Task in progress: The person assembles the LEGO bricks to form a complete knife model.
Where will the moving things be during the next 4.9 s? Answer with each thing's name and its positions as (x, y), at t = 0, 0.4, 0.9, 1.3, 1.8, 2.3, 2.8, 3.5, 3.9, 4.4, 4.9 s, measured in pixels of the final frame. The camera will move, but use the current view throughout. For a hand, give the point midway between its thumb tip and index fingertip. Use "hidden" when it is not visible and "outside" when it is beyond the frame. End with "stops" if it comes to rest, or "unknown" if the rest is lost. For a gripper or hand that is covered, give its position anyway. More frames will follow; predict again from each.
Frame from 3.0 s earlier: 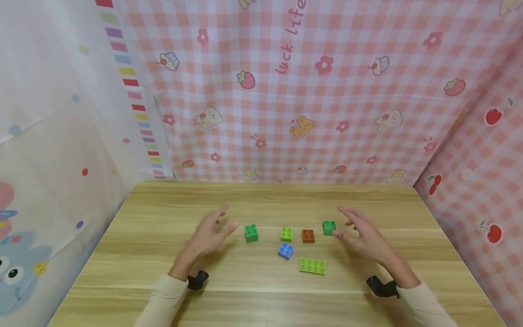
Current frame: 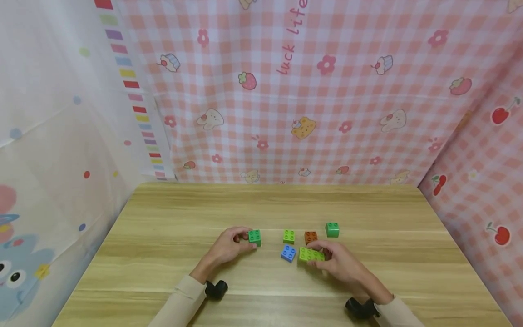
long lime green 2x4 brick: (311, 254) (305, 238) (285, 226) (265, 229) (257, 233) stops
right hand: (303, 252) (297, 236) (279, 224) (260, 228) (252, 231) stops

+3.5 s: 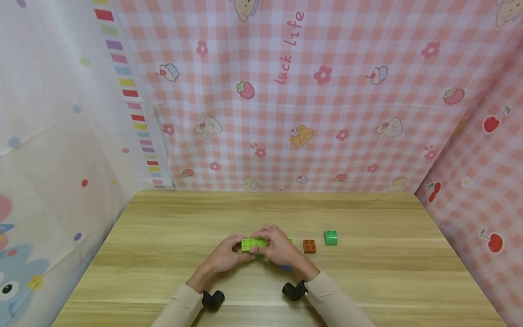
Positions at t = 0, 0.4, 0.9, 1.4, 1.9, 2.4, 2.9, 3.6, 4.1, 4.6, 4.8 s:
blue 2x2 brick: (287, 268) (287, 268) (287, 268) (287, 268) (287, 268) (287, 268) (288, 261) (287, 261) (287, 262) (284, 251) (282, 247)
right hand: (249, 242) (249, 242) (249, 242) (252, 239) (268, 238) (279, 252) (283, 256) (284, 256) (283, 257) (281, 247) (280, 242)

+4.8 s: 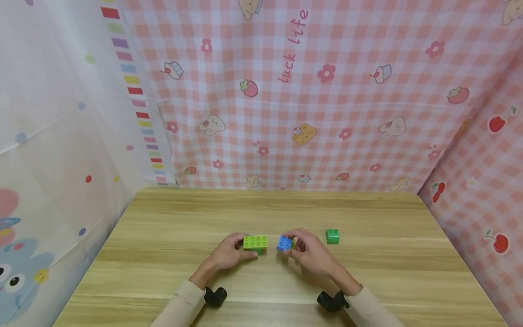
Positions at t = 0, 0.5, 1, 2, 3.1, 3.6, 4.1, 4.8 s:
blue 2x2 brick: (284, 243) (279, 236) (271, 232) (260, 233) (255, 237) stops
right hand: (282, 240) (277, 233) (268, 229) (258, 231) (253, 235) stops

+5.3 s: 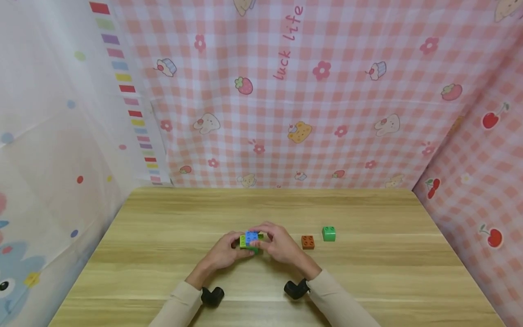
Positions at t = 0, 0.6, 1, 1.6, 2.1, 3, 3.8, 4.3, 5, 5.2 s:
small lime green 2x2 brick: hidden hidden hidden (286, 240) (286, 240) (285, 241) (283, 244) (282, 246) (281, 233) (278, 229)
right hand: (249, 234) (248, 234) (254, 232) (280, 234) (283, 236) (281, 239) (280, 241) (279, 243) (277, 230) (275, 228)

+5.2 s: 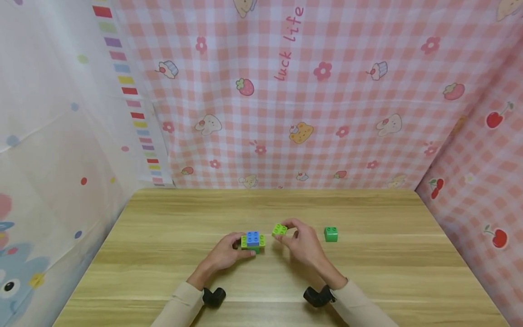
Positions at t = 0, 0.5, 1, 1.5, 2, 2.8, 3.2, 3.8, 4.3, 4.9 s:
small lime green 2x2 brick: (279, 230) (266, 224) (257, 225) (253, 231) stops
right hand: (276, 229) (263, 222) (254, 224) (250, 229) stops

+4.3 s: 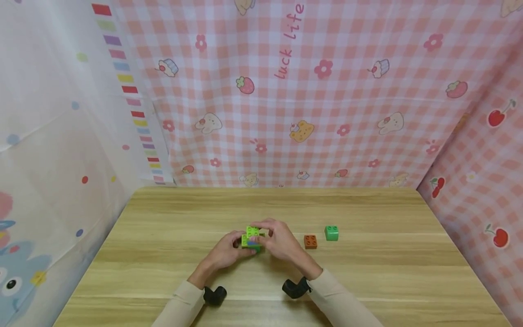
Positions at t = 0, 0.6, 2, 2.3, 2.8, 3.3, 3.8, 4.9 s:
brown 2x2 brick: (311, 242) (311, 242) (311, 242) (311, 242) (311, 242) (311, 241) (307, 244) (269, 224)
right hand: (249, 230) (249, 230) (269, 227) (288, 228) (304, 234) (307, 237) (303, 240) (264, 221)

